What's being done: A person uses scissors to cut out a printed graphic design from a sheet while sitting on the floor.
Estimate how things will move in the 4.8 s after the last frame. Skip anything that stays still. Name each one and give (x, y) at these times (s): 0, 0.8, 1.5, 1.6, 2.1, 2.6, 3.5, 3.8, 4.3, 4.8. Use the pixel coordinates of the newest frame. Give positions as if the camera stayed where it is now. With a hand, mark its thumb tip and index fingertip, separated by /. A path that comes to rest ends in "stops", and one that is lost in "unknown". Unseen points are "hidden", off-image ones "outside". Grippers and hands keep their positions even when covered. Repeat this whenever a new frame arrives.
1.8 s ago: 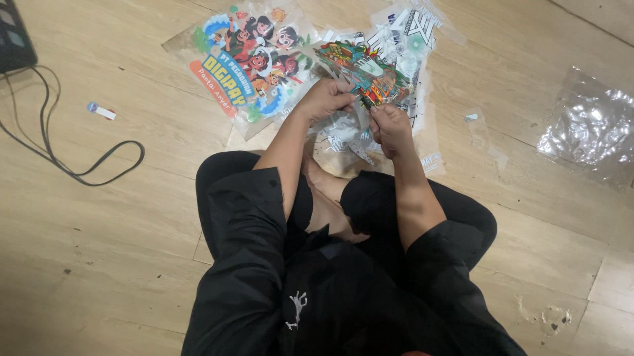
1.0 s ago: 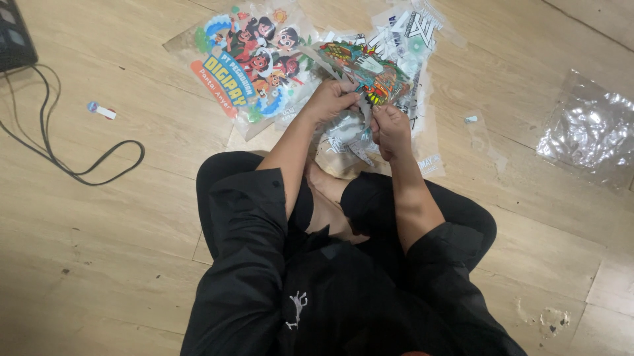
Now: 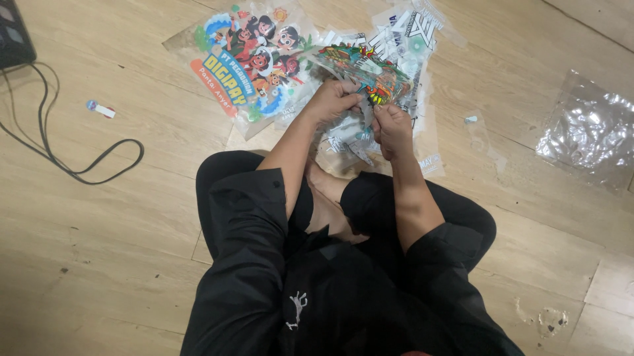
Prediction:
clear sheet with colorful JOGJA graphic: (364, 72) (363, 74) (369, 102) (366, 114) (362, 117) (361, 115) (365, 118) (364, 118) stops
small black and red scissors: (371, 102) (370, 103) (374, 114) (368, 112) (362, 112) stops
left hand: (360, 97)/(363, 96) (357, 98)/(359, 94) (346, 117)/(349, 118) (347, 114)/(348, 119) (351, 101)/(345, 106) (350, 96)/(346, 105) (353, 101)/(343, 108) (349, 99)/(343, 105) (350, 97)/(344, 106) (350, 94)/(342, 105)
right hand: (379, 105)/(377, 116) (375, 108)/(374, 120) (385, 116)/(383, 121) (379, 116)/(377, 121) (372, 113)/(372, 124) (372, 115)/(371, 126) stops

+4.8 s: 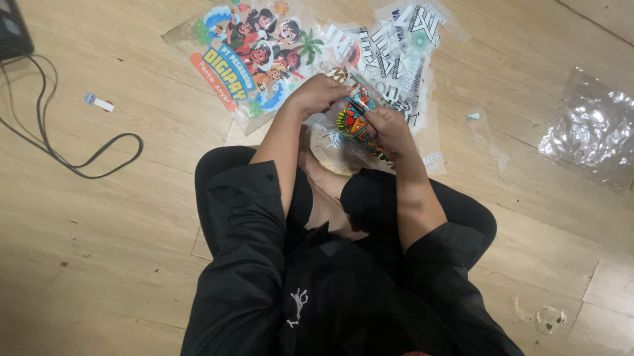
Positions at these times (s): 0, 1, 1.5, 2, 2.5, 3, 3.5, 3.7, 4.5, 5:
left hand: (351, 91)/(343, 102) (353, 94)/(343, 105) (350, 96)/(341, 106) (353, 101)/(343, 111) (353, 104)/(342, 113) (356, 102)/(345, 113) (349, 113)/(353, 111) (348, 113)/(354, 108) (352, 109)/(359, 101) (351, 110)/(358, 102)

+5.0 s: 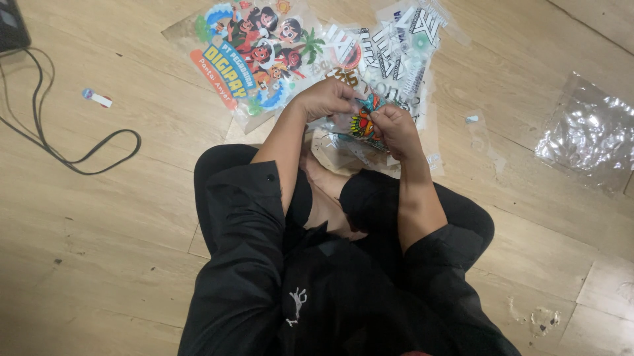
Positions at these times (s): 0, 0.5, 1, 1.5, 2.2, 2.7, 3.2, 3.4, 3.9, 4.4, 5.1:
clear sheet with colorful JOGJA graphic: (366, 122) (365, 125) (365, 126) (366, 123) (352, 39) (328, 39) (351, 43) (347, 45) (349, 44) (348, 43) (361, 61)
small black and red scissors: (366, 109) (367, 111) (366, 111) (382, 105) (408, 96) (374, 102) (372, 99) (371, 98) (372, 98) (390, 99) (393, 105)
left hand: (353, 111)/(360, 103) (352, 115)/(359, 106) (351, 116)/(362, 108) (358, 110)/(352, 115) (322, 56)/(333, 50) (346, 80)/(351, 80) (366, 84)/(368, 90) (364, 85)/(365, 91) (365, 88)/(366, 92) (362, 89)/(363, 90) (360, 94)/(360, 95)
right hand: (375, 113)/(375, 121) (374, 114)/(375, 122) (374, 115)/(375, 122) (363, 127)/(363, 128) (411, 112)/(404, 107) (388, 107)/(366, 116) (379, 110)/(367, 116) (379, 109)/(367, 116) (380, 108)/(368, 116) (397, 107)/(379, 111) (374, 109)/(397, 94)

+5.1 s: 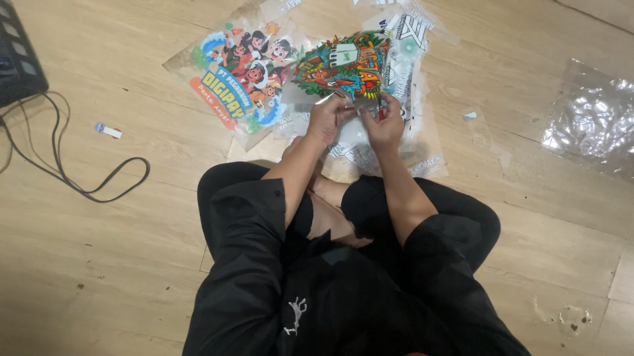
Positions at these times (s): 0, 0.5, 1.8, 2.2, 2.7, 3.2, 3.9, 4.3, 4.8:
clear sheet with colorful JOGJA graphic: (344, 67) (359, 72) (353, 58) (357, 66) (359, 70) (359, 70) (351, 63) stops
small black and red scissors: (379, 105) (396, 107) (356, 106) (356, 109) (355, 110) (354, 110) (355, 108) stops
left hand: (346, 99)/(347, 99) (343, 98)/(340, 98) (335, 88)/(331, 78) (341, 91)/(340, 86) (342, 95)/(344, 90) (348, 96)/(341, 97) (341, 93)/(342, 89) (341, 92)/(340, 88) (343, 91)/(331, 78)
right hand: (362, 111)/(382, 94) (384, 102)/(389, 97) (363, 110)/(358, 119) (365, 110)/(361, 120) (363, 114)/(358, 123) (361, 111)/(360, 121) stops

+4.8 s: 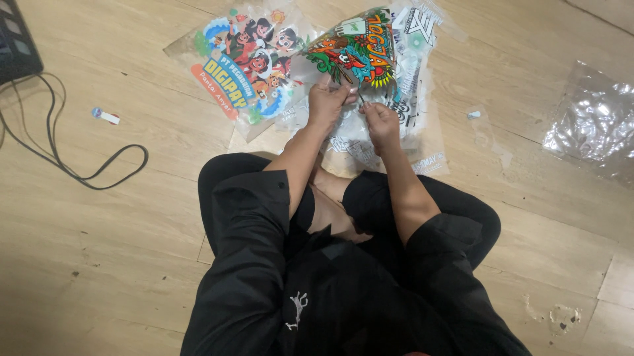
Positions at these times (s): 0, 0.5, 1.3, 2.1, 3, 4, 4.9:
left hand: (348, 84)/(336, 70) (349, 86)/(347, 79) (353, 89)/(349, 87) (358, 89)/(347, 82) (358, 93)/(333, 81) (361, 94)/(345, 84) (357, 92)/(340, 81)

